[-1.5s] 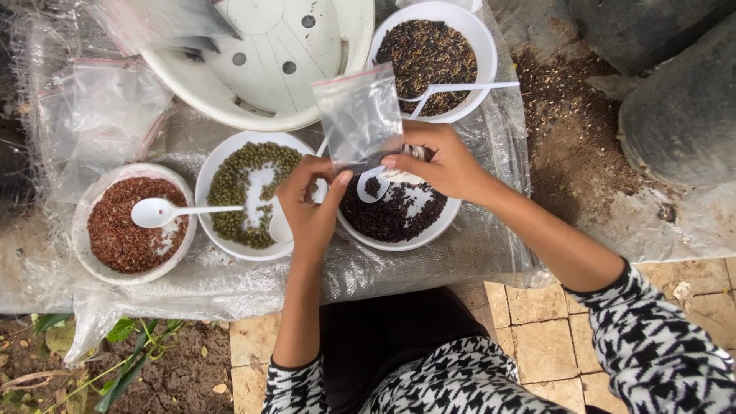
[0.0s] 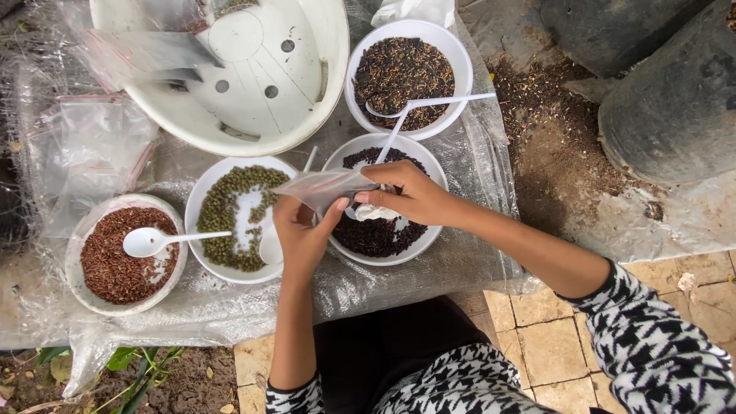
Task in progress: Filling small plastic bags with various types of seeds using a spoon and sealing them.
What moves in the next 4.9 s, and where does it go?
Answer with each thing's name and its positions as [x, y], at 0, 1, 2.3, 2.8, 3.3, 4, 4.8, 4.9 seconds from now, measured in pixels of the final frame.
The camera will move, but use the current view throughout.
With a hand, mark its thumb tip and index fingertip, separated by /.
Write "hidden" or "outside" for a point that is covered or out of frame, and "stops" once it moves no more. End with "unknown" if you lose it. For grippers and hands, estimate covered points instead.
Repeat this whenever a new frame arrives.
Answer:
small zip bag of black seeds: [328, 187] [342, 157] [321, 171] [327, 201] [323, 188] [323, 188] [171, 20] [176, 42]
crumpled white tissue: [377, 207] [378, 198] [377, 203] [386, 209] [392, 202] [384, 210] [379, 203] [378, 202]
left hand: [350, 193]/[338, 177] [353, 199]/[340, 190] [329, 194]/[325, 191] [298, 183]/[301, 188] [280, 194]/[280, 191] [281, 187]/[279, 181] [175, 29]/[161, 9] [165, 34]/[148, 17]
right hand: [367, 196]/[346, 186] [360, 190]/[350, 187] [359, 201]/[341, 190] [366, 203]/[351, 197] [371, 181]/[369, 178] [361, 193]/[351, 188] [360, 199]/[354, 201] [360, 197]/[355, 199]

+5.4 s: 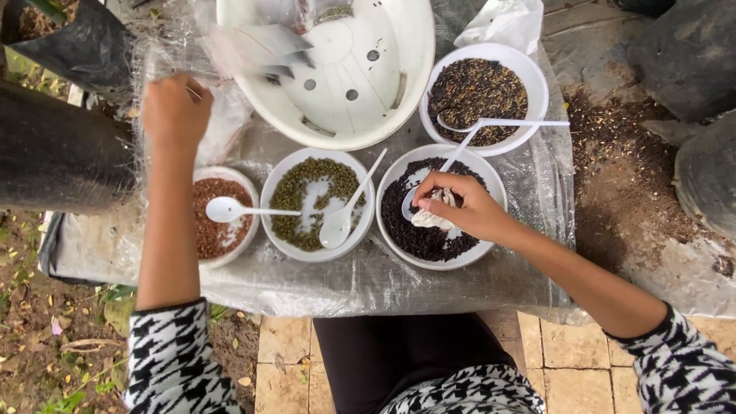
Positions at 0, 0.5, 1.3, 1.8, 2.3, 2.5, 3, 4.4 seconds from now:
small clear zip bag: hidden hidden [205, 110] [204, 108] [267, 185] [304, 192] [307, 186] [298, 167]
crumpled white tissue: [437, 212] [435, 211] [434, 210] [435, 208] [438, 208] [436, 208] [360, 189] [349, 187]
left hand: [202, 92]/[200, 97] [194, 135]/[197, 130] [233, 114]/[173, 90] [225, 110]/[174, 81] [287, 196]/[282, 154] [288, 184]/[334, 181] [304, 186]/[344, 184] [302, 193]/[299, 201]
right hand: [420, 202]/[413, 203] [420, 195]/[412, 199] [420, 200]/[415, 204] [420, 199]/[415, 201] [421, 199]/[417, 201] [419, 196]/[414, 198] [339, 186]/[332, 182] [326, 167]/[318, 166]

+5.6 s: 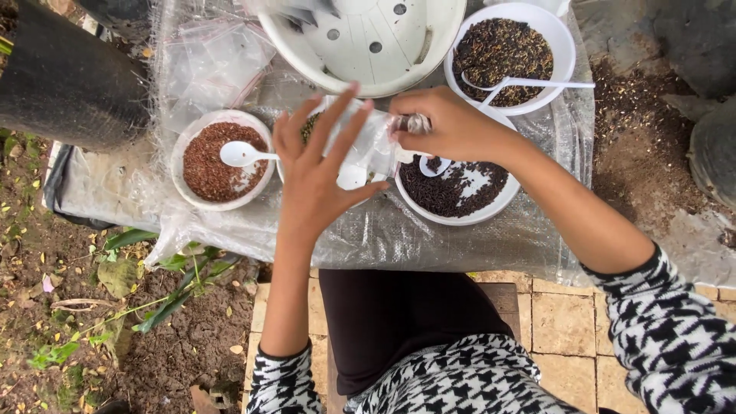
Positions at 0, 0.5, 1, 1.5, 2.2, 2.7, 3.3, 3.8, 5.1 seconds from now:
small clear zip bag: [366, 144] [419, 128] [408, 124] [396, 119] [386, 122] [399, 119] [369, 155] [349, 166] [363, 214]
crumpled white tissue: [411, 136] [454, 108] [442, 125] [447, 135] [437, 147] [459, 100] hidden hidden [453, 184]
left hand: [402, 186]/[367, 107] [434, 157]/[446, 76] [449, 137]/[424, 82] [432, 136]/[388, 98] [425, 146]/[381, 92] [387, 152]/[392, 78] [333, 146]/[327, 117] [341, 207]/[341, 122] [403, 253]/[371, 171]
right hand: [397, 142]/[393, 140] [438, 109]/[419, 98] [422, 116]/[430, 121] [422, 137]/[420, 128] [414, 147]/[403, 143] [424, 128]/[412, 116] [398, 161]/[398, 159] [395, 175]/[382, 187] [438, 209]/[472, 154]

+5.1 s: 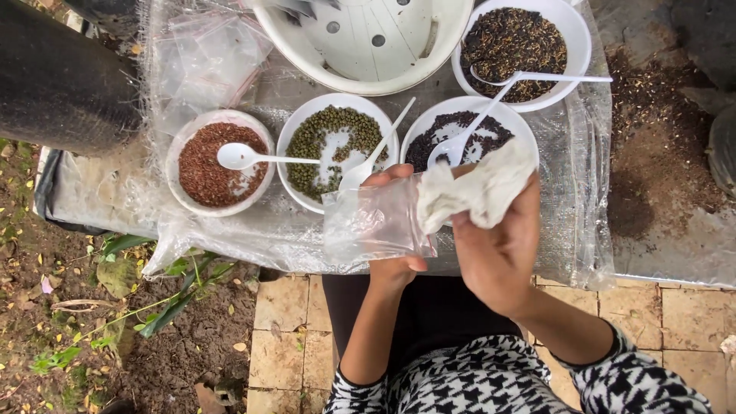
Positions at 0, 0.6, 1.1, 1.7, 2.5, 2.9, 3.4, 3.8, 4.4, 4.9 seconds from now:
small clear zip bag: [377, 222] [379, 221] [363, 212] [387, 220] [378, 225] [383, 234] [425, 208] [428, 209] [416, 214] [394, 218]
crumpled white tissue: [474, 190] [468, 207] [435, 205] [432, 229] [421, 213] [438, 221] [401, 200] [406, 200] [403, 224] [408, 228]
left hand: [421, 264]/[385, 175] [433, 251]/[389, 178] [352, 218]/[394, 181] [399, 223]/[413, 195] [421, 227]/[410, 207] [416, 232]/[405, 201] [457, 256]/[441, 233] [404, 219]/[401, 191] [393, 202]/[391, 184] [375, 204]/[367, 194]
right hand: [457, 215]/[497, 158] [446, 224]/[461, 215] [434, 238]/[426, 218] [432, 254]/[426, 243] [433, 241]/[427, 242] [449, 247]/[466, 232] [422, 248]/[407, 207] [411, 269]/[409, 213] [411, 270]/[399, 220] [432, 266]/[411, 218]

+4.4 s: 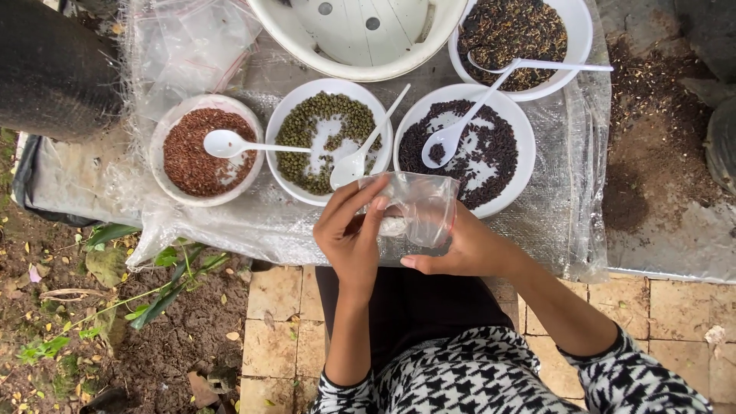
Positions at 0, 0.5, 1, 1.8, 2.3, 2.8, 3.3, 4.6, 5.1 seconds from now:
small clear zip bag: [408, 208] [385, 213] [385, 199] [326, 209] [367, 203] [401, 199] [394, 189] [341, 216] [366, 177]
crumpled white tissue: [394, 219] [399, 222] [402, 199] [462, 199] [453, 199] [455, 190] [462, 165] [678, 73] [650, 35]
white plastic spoon: [537, 64] [537, 64] [537, 64] [537, 64] [537, 64] [537, 64] [537, 64] [537, 68] [541, 32]
left hand: [384, 196]/[382, 177] [365, 198]/[357, 188] [392, 210]/[373, 176] [351, 209]/[328, 191] [370, 205]/[321, 172] [444, 231]/[381, 159] [429, 210]/[381, 156] [359, 249]/[325, 187] [391, 205]/[353, 148]
right hand: [402, 266]/[390, 215] [423, 262]/[402, 212] [400, 270]/[383, 205] [469, 178]/[465, 203] [421, 197]/[407, 208] [407, 201]/[421, 203] [413, 175]/[419, 160] [588, 74]/[604, 82] outside

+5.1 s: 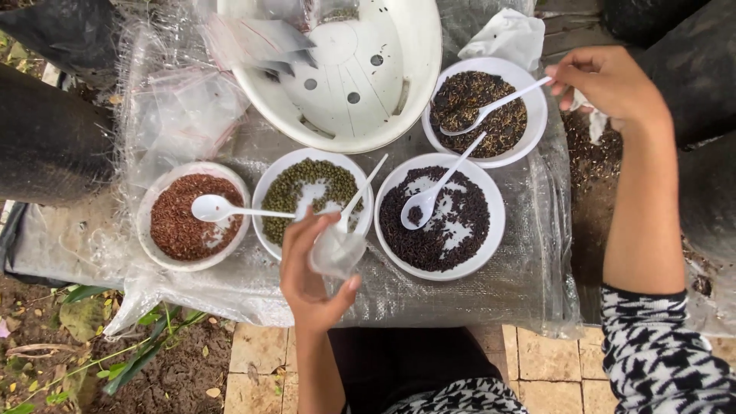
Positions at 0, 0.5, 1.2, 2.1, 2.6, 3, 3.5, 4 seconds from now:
small clear zip bag: [338, 250] [387, 182] [405, 179] [411, 186] [379, 180] [369, 175] [381, 178] [399, 188]
crumpled white tissue: [590, 113] [565, 102] [577, 83] [526, 159] [625, 83] [584, 90] [570, 92] [590, 82]
white plastic spoon: [500, 102] [509, 90] [518, 83] [461, 156] [547, 80] [535, 89] [521, 93] [530, 80]
left hand: [362, 276]/[326, 224] [421, 194]/[380, 153] [433, 198]/[405, 140] [439, 204]/[412, 145] [392, 210]/[374, 145] [382, 204]/[363, 143] [399, 206]/[373, 143] [421, 206]/[400, 151]
right hand: [550, 72]/[547, 83] [558, 42]/[560, 61] [592, 14]/[579, 39] [486, 132]/[478, 140] [651, 25]/[614, 29] [587, 30]/[584, 26] [570, 33]/[561, 21] [610, 25]/[588, 30]

